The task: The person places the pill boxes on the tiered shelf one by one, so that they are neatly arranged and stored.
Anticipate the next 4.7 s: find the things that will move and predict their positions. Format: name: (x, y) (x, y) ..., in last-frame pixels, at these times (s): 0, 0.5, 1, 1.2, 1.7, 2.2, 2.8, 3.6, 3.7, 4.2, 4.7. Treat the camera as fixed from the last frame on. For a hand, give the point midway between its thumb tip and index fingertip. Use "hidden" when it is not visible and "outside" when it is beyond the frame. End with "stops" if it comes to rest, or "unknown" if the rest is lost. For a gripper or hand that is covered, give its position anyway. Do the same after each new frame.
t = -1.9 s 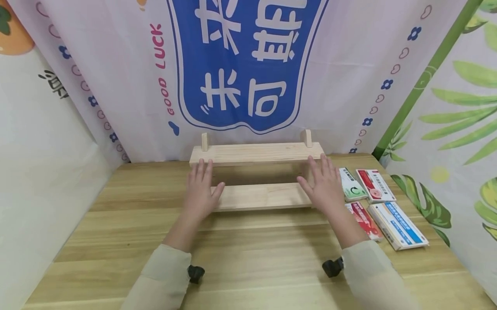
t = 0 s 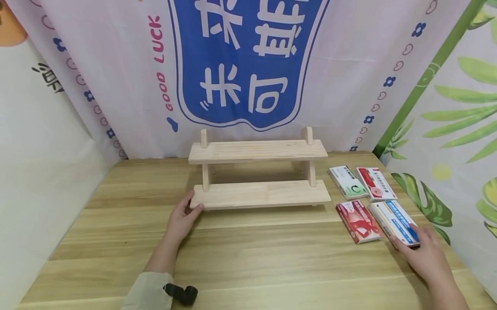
blue and white pill box: (396, 223) (398, 222) (391, 199) (380, 186) (344, 161) (299, 150) (260, 150) (235, 151) (235, 151) (235, 149) (232, 148)
right hand: (396, 228) (399, 228) (392, 207) (382, 196) (346, 169) (301, 158) (263, 156) (238, 155) (238, 155) (242, 152) (241, 149)

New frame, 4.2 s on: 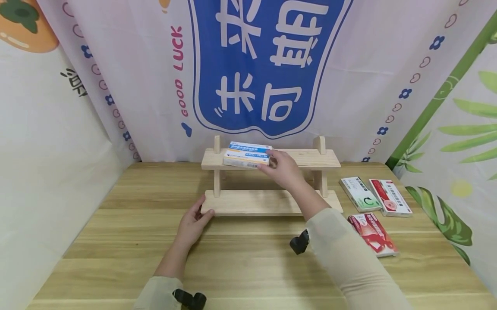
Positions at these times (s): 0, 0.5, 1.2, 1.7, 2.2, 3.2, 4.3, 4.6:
right hand: (255, 158) (254, 156) (255, 154) (271, 157) (298, 165) (347, 195) (364, 226) (365, 230)

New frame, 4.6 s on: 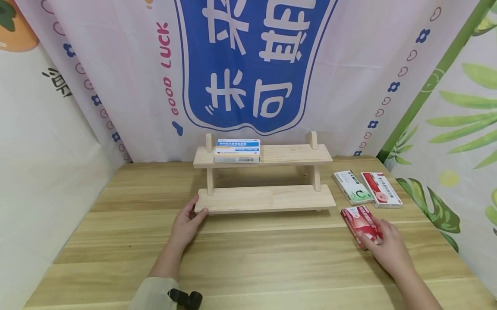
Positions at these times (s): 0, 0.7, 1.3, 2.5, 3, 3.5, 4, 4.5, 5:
red pill box: (362, 226) (362, 225) (362, 222) (350, 173) (321, 159) (298, 153) (286, 153) stops
right hand: (357, 224) (356, 228) (358, 224) (347, 177) (318, 162) (294, 156) (283, 157) (289, 158) (291, 156)

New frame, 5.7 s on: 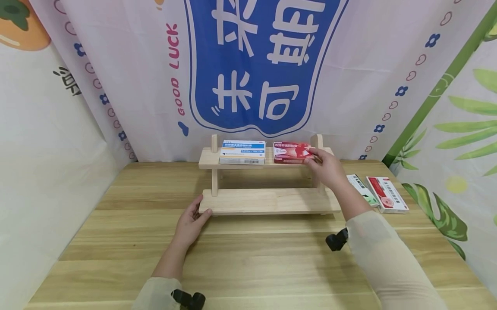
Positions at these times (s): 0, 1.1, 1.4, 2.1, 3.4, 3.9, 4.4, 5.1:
green and white pill box: (362, 189) (362, 189) (362, 189) (359, 191) (358, 191) (364, 183) (361, 167) (311, 161)
right hand: (300, 153) (334, 161) (346, 170) (357, 190) (358, 197) (364, 190) (365, 176) (319, 173)

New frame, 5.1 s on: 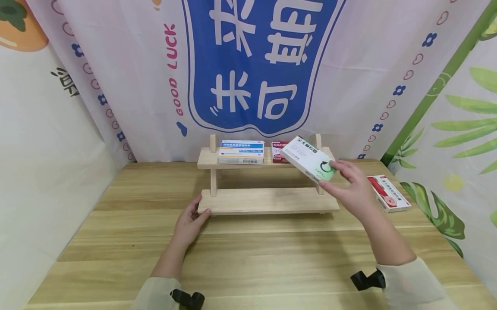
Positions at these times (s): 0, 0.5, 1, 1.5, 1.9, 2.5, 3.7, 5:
green and white pill box: (309, 160) (275, 173) (251, 188) (243, 199) stops
right hand: (317, 172) (286, 182) (261, 194) (251, 203) (251, 205) (255, 200) (262, 196) (354, 190)

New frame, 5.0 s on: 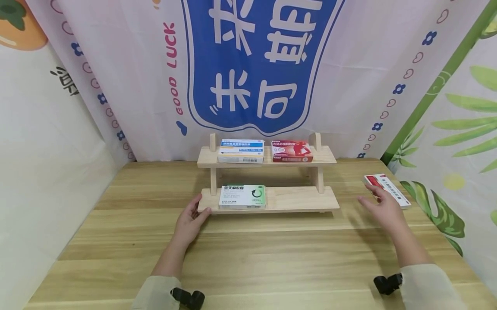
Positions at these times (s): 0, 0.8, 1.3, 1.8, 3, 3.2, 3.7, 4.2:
white pill box with red stripe: (388, 190) (385, 191) (385, 191) (384, 191) (381, 171) (376, 167) (352, 163) (326, 172)
right hand: (354, 189) (386, 196) (388, 200) (386, 200) (385, 185) (382, 180) (361, 177) (337, 183)

